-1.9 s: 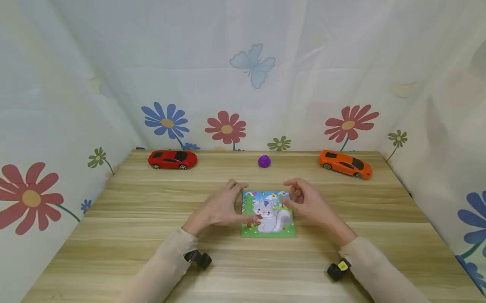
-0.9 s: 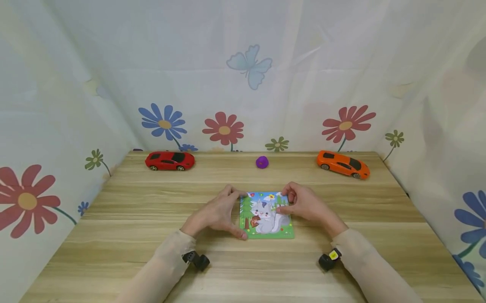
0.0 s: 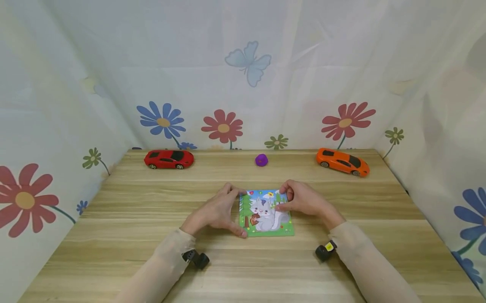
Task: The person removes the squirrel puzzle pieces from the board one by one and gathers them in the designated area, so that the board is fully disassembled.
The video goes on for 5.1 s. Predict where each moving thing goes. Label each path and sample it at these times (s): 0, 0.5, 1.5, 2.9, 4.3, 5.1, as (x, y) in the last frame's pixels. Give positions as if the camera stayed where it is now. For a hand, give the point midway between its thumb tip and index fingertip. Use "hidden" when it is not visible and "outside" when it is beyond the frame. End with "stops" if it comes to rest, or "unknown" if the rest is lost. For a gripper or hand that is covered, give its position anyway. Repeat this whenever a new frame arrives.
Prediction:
right hand: (274, 200) (273, 199) (273, 200) (272, 199) (271, 198) (280, 191)

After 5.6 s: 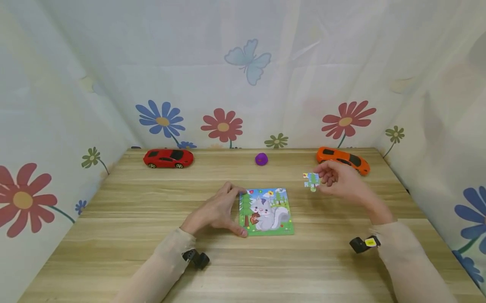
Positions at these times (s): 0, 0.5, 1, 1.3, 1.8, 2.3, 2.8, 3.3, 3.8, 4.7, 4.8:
puzzle piece with sky and trees: (312, 180) (340, 181) (347, 197) stops
right hand: (309, 181) (336, 182) (342, 195) (342, 196) (342, 195) (343, 191) (337, 173) (298, 174) (279, 194) (271, 208) (271, 209)

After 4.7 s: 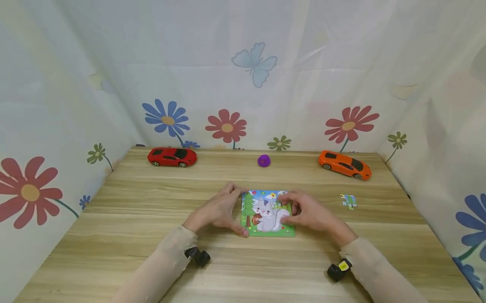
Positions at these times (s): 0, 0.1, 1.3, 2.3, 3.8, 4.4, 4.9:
puzzle piece with squirrel tail tip: (282, 212) (282, 212) (282, 212) (282, 210) (353, 191) (358, 216) (357, 222)
right hand: (273, 209) (273, 210) (273, 211) (275, 209) (345, 190) (350, 213) (348, 219)

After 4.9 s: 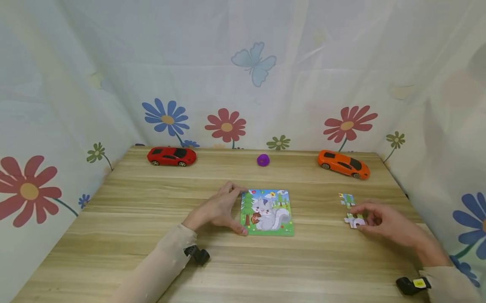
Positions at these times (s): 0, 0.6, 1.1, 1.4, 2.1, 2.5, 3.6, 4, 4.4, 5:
right hand: (346, 218) (345, 219) (345, 218) (346, 209) (307, 190) (285, 201) (275, 221) stops

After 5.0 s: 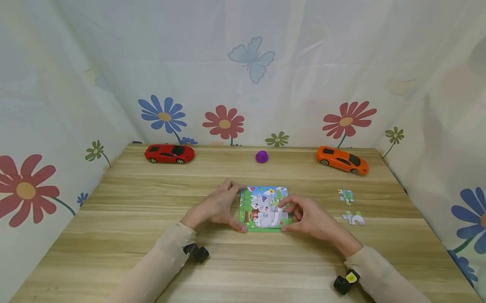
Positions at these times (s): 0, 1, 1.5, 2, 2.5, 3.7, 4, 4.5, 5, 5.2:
puzzle piece with tail base and grass: (281, 220) (281, 221) (281, 218) (287, 212) (325, 201) (365, 242) stops
right hand: (274, 217) (272, 223) (274, 216) (280, 210) (315, 200) (355, 237) (355, 241) (356, 241) (354, 235) (350, 218)

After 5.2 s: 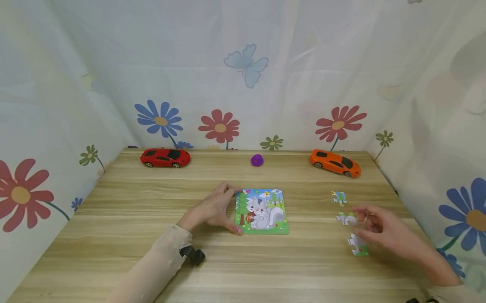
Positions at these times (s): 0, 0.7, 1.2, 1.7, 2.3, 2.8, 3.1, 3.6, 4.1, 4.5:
right hand: (343, 218) (292, 183) (268, 179) (258, 195) (256, 198) (254, 197) (254, 197) (256, 195) (256, 195) (257, 191)

